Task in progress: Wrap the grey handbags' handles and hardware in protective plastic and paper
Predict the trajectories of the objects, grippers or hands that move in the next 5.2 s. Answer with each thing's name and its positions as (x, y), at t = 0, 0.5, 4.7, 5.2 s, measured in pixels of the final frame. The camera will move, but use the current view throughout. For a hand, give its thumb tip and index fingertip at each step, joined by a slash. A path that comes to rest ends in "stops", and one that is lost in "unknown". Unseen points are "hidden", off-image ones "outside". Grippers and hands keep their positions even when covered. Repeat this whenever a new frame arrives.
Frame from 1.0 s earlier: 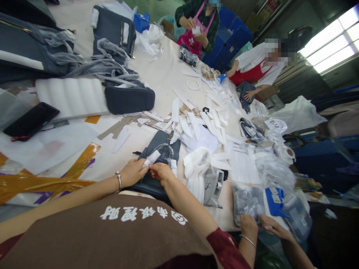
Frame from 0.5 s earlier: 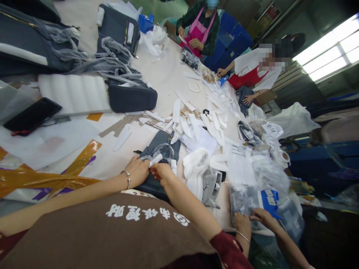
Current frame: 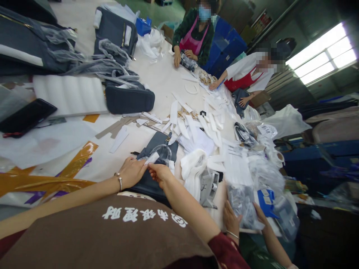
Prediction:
left hand: (147, 165)/(146, 168) (147, 166)/(148, 167) (146, 171)/(145, 172) (145, 173)/(145, 171)
right hand: (149, 164)/(149, 168) (149, 164)/(149, 164) (146, 168)/(152, 160) (146, 172)/(142, 168)

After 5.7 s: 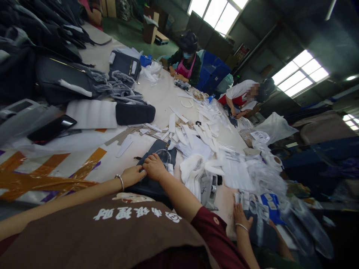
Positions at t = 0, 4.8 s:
dark grey handbag with plastic-wrapped straps: (154, 172) (131, 190)
left hand: (147, 173)/(146, 173) (117, 149)/(121, 148)
right hand: (144, 170)/(144, 170) (144, 191)/(144, 189)

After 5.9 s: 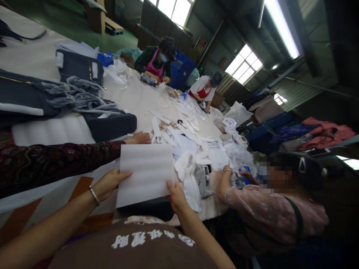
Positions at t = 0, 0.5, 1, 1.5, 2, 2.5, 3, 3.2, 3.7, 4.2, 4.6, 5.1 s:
white foam sheet: (146, 174) (135, 176) (132, 174) (133, 177) (134, 180) (132, 184) (144, 186) (145, 186) (144, 187) (145, 185) stops
left hand: (134, 173)/(134, 170) (122, 174)/(123, 170) (120, 186)/(119, 181) (115, 218)/(109, 226) (110, 179)/(108, 175) (116, 188)/(119, 179) (123, 200)/(138, 195) (128, 202)/(141, 197) (124, 195)/(129, 184) (127, 197)/(130, 185) (127, 201)/(131, 183) (132, 194)/(133, 187)
right hand: (168, 182)/(166, 178) (156, 188)/(155, 187) (163, 179)/(163, 179) unknown

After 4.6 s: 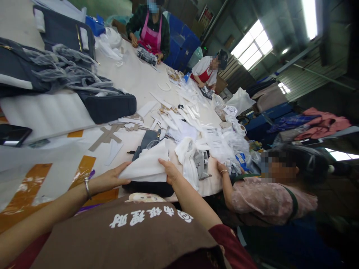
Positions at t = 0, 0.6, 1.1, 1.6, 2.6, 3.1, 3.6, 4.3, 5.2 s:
white foam sheet: (148, 164) (149, 163) (148, 165) (147, 165) (148, 167) (147, 168) (145, 169) (133, 155) (134, 156)
left hand: (131, 178)/(133, 163) (136, 172)/(136, 166) (132, 175)/(137, 168) (131, 175)/(135, 167) (128, 178)/(135, 167) (128, 177)/(134, 169) (124, 179)/(131, 171) (117, 160)/(118, 162) (120, 166)/(120, 164)

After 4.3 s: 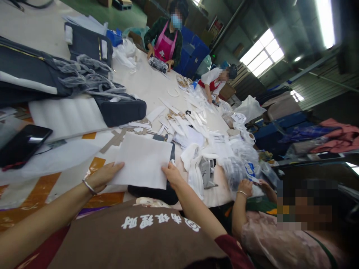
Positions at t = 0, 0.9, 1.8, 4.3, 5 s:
dark grey handbag with plastic-wrapped straps: (154, 179) (154, 179) (155, 170) (168, 163) (168, 163)
thin translucent tissue paper: hidden hidden (82, 156) (143, 164) (159, 169)
left hand: (126, 164)/(127, 166) (129, 170)/(128, 168) (127, 160)/(130, 155) (153, 166)/(152, 168) (155, 166)/(152, 169)
right hand: (161, 168)/(160, 163) (162, 168)/(161, 163) (159, 164)/(154, 165) (159, 166)/(159, 165) (174, 177)/(171, 172)

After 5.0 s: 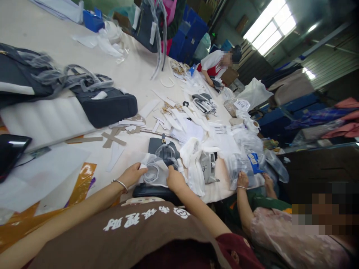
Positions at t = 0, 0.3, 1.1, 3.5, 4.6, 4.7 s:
dark grey handbag with plastic-wrapped straps: (159, 170) (159, 170) (162, 178) (177, 164) (177, 167) (178, 168)
thin translucent tissue paper: (154, 170) (160, 171) (154, 170) (163, 170) stops
left hand: (149, 169)/(147, 171) (153, 171)/(151, 171) (149, 172)/(149, 160) (168, 171)/(161, 173) (176, 190)/(173, 187) (175, 188)/(174, 184)
right hand: (171, 178)/(169, 172) (173, 170)/(173, 164) (172, 171)/(169, 177) (171, 172)/(169, 172) (170, 159)/(171, 161) (170, 158)/(170, 160)

